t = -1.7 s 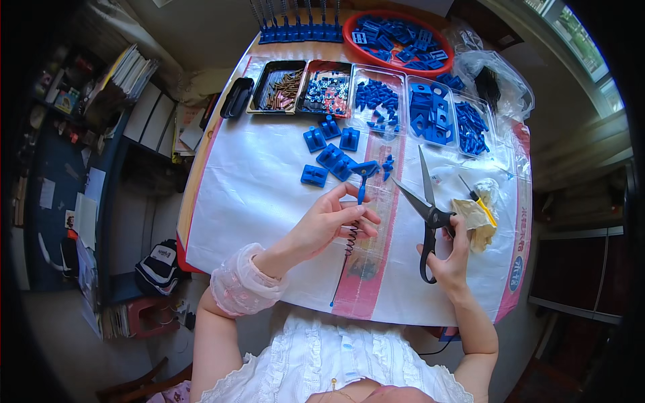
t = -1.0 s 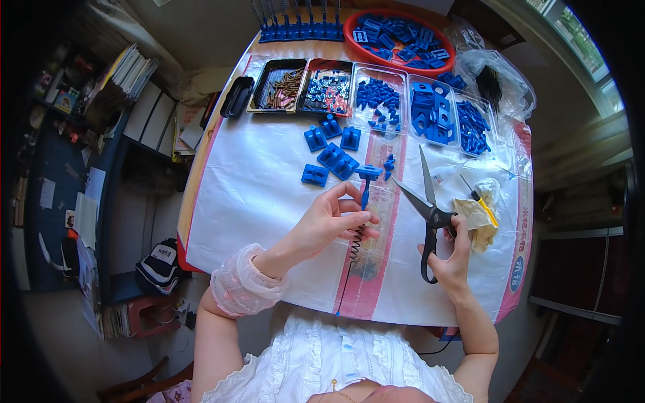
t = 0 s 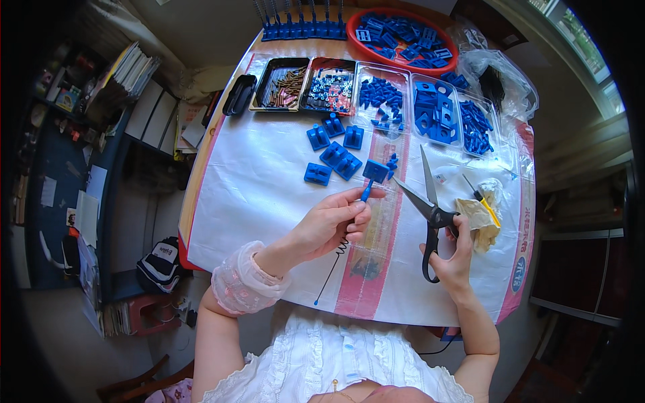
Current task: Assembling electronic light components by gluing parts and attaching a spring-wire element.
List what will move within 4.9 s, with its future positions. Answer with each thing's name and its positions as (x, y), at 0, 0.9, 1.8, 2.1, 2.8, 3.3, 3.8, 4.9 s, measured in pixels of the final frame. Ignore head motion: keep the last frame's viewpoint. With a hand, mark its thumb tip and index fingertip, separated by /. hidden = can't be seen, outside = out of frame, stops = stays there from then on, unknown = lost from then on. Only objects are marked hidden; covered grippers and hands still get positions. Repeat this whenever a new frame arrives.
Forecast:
spring antenna on blue base: (364, 197) (364, 200) (366, 203) (367, 201) (370, 201) (373, 250) (373, 267) (398, 231)
black-handled scissors: (436, 214) hidden (435, 214) (435, 214) (441, 214) (451, 220) (441, 227) (447, 219)
left hand: (363, 199)/(383, 196) (366, 203)/(380, 207) (366, 204)/(381, 211) (365, 205)/(381, 210) (365, 208)/(369, 201) (369, 248)/(374, 244) (365, 267)/(375, 262) (396, 238)/(402, 233)

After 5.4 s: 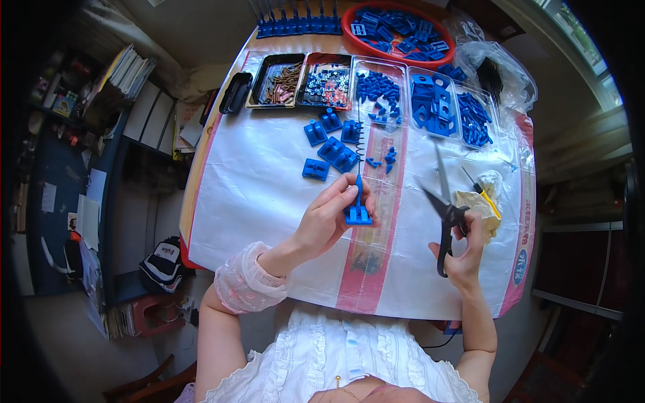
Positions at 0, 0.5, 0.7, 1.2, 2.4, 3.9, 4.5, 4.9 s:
black-handled scissors: (450, 214) (419, 218) (418, 219) stops
left hand: (353, 187)/(367, 190) (368, 202)/(371, 194) (369, 204)/(371, 199) (368, 205)/(367, 204) (367, 201)/(368, 202) (364, 199)/(365, 199) (364, 201)/(364, 201) (367, 205)/(364, 202)
right hand: (429, 244)/(456, 220) (421, 245)/(443, 223) stops

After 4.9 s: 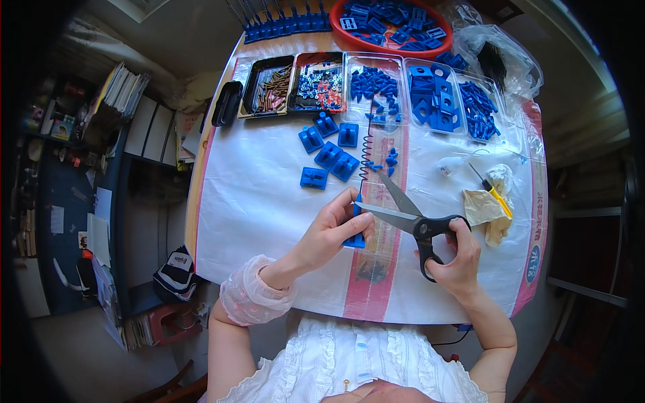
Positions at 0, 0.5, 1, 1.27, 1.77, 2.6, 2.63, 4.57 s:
left hand: (369, 215)/(366, 211) (371, 217)/(368, 213) (369, 216)/(370, 213) (367, 213)/(365, 209) (355, 200)/(362, 209) (353, 204)/(365, 209) (354, 204)/(365, 209) (360, 204)/(367, 212)

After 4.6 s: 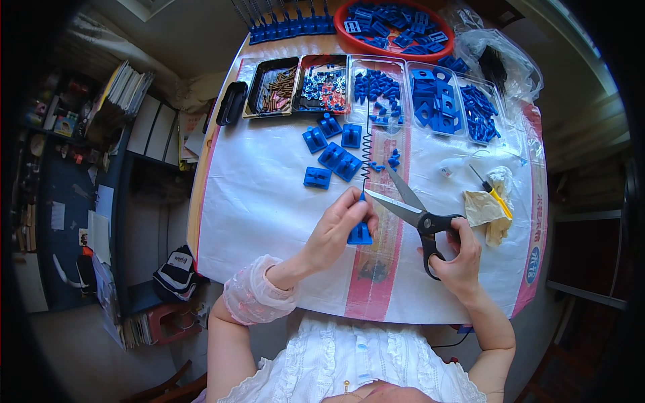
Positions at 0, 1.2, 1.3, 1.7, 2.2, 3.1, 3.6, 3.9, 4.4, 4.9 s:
spring antenna on blue base: (363, 197) (358, 203) (360, 201) (351, 193) (229, 147) (234, 129) stops
left hand: (363, 203)/(370, 211) (351, 189)/(370, 221) (352, 188)/(375, 214) (359, 205)/(372, 201) (246, 149)/(246, 146) (245, 136)/(239, 135) (241, 129)/(245, 122) (233, 125)/(242, 126) (233, 121)/(241, 117) (240, 130)/(239, 118)

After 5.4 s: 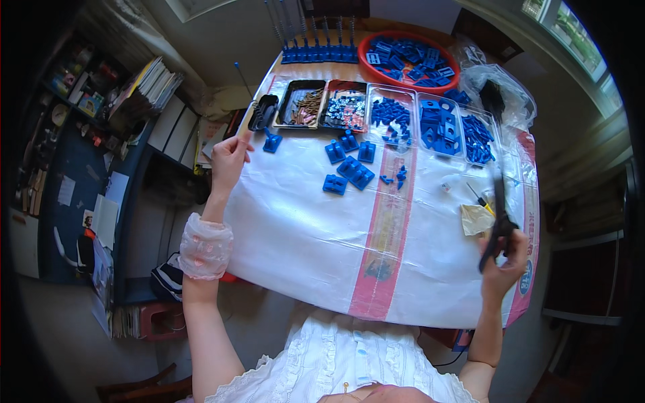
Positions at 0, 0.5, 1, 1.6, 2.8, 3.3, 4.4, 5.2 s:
black-handled scissors: (501, 220) (539, 230) (525, 239) (520, 234) stops
blue plastic base block: (361, 177) (361, 177) (361, 177) (361, 177) (370, 209) (374, 210) stops
left hand: (248, 137)/(251, 148) (275, 178)/(278, 188) (309, 191)/(314, 194) (345, 184)/(346, 175) (375, 206)/(366, 203) (375, 209)/(371, 199) (359, 183)/(356, 179) (376, 212)/(379, 203)
right hand: (481, 239)/(504, 233) (532, 254)/(546, 250) (524, 262)/(535, 258) (509, 228)/(515, 225) (503, 121)/(507, 121) (497, 121)/(503, 122) (531, 137)/(531, 141) (387, 199)/(390, 194)

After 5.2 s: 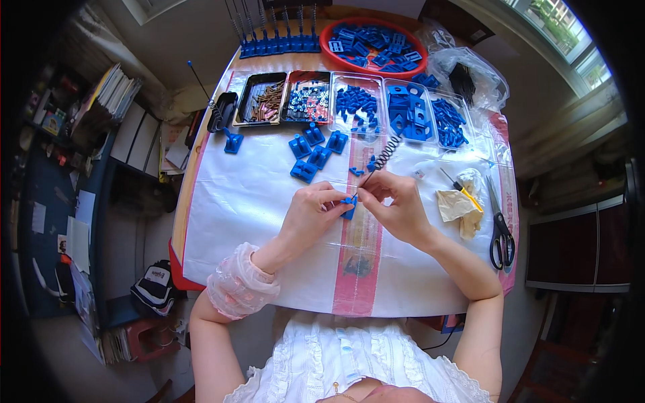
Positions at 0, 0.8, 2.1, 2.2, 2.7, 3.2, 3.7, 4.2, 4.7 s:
black coiled spring wire: (385, 154) (359, 178) (456, 192) (460, 193) (466, 224) (458, 227) (466, 213) (409, 212) (368, 240)
tiny blue plastic cap: (349, 200) (346, 202) hidden hidden (344, 178) stops
left hand: (348, 206)/(350, 197) (346, 208)/(349, 197) (346, 172)/(347, 171) (352, 171)/(351, 166) (383, 236)/(383, 233) (382, 241)/(384, 238) (367, 219)/(372, 217) (380, 221)/(382, 205) (350, 217)/(352, 195)
right hand: (359, 193)/(361, 188) (353, 202)/(360, 199) (416, 217)/(417, 212) (416, 213)/(418, 210) (408, 234)/(412, 231) (401, 240)/(405, 236) (417, 226)/(420, 223) (415, 224)/(421, 224) (400, 237)/(406, 240)

